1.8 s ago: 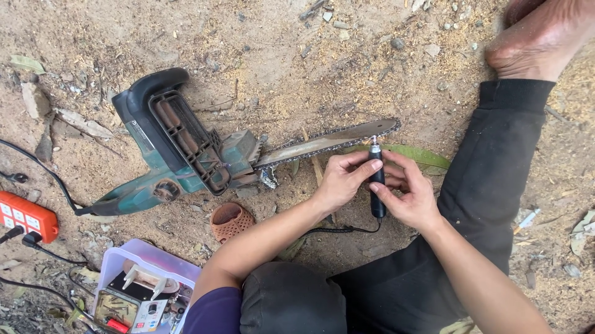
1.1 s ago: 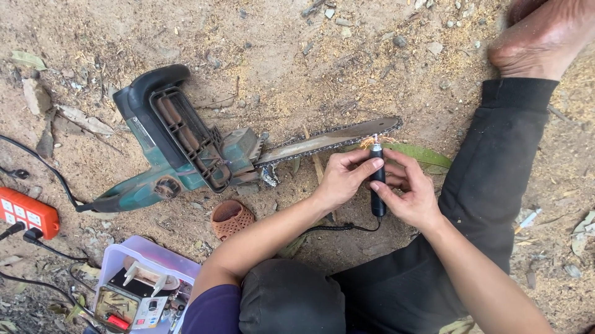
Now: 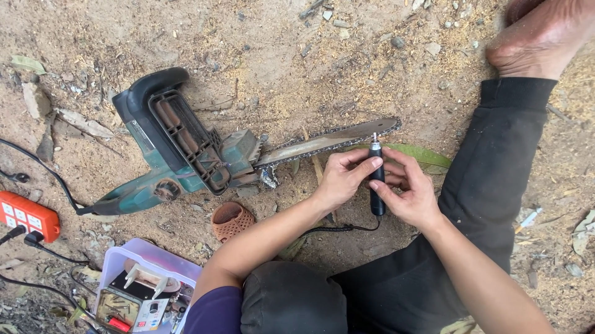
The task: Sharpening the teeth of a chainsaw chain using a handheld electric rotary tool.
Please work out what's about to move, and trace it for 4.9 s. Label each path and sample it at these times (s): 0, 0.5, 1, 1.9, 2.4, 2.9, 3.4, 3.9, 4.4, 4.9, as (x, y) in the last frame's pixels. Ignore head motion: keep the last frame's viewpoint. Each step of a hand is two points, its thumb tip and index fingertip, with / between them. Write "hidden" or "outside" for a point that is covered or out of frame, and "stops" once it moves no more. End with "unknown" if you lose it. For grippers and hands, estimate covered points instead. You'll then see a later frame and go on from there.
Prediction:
black handheld rotary tool: (377, 176) (377, 175) (376, 176) (377, 176) (377, 176) (376, 176) (376, 177) (382, 181) (400, 183) (376, 180)
teal electric chainsaw: (194, 162) (194, 162) (194, 162) (194, 162) (194, 162) (194, 162) (194, 162) (194, 162) (194, 162) (219, 99)
left hand: (381, 161)/(383, 154) (381, 160)/(383, 152) (381, 158)/(384, 151) (382, 160)/(384, 152) (381, 160)/(383, 152) (380, 159)/(382, 152) (382, 159)/(383, 151) (388, 165)/(390, 157) (314, 182)/(322, 165) (190, 32)/(200, 36)
right hand: (378, 184)/(388, 149) (377, 184)/(388, 149) (377, 183)/(388, 148) (377, 183)/(387, 148) (378, 183)/(388, 148) (376, 183)/(386, 148) (377, 184)/(387, 149) (381, 189)/(394, 153) (391, 189)/(396, 164) (369, 188)/(374, 158)

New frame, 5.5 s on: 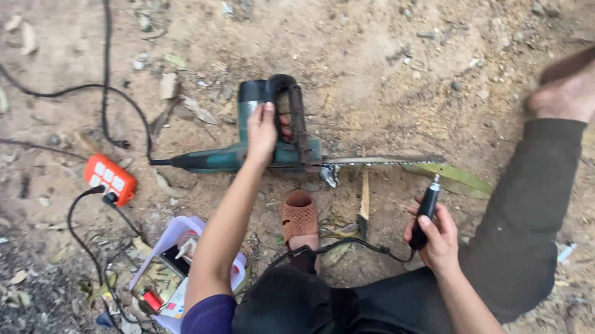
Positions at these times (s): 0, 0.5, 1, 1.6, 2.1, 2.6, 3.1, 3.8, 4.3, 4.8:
black handheld rotary tool: (425, 214) (411, 219) (401, 221) (399, 212) stops
left hand: (267, 105)/(277, 109) (396, 222)/(399, 212) (401, 208)/(403, 202) (398, 201)/(399, 195) stops
right hand: (423, 217)/(421, 198) (405, 225)/(411, 200) (398, 226)/(403, 205) (398, 219)/(401, 197) stops

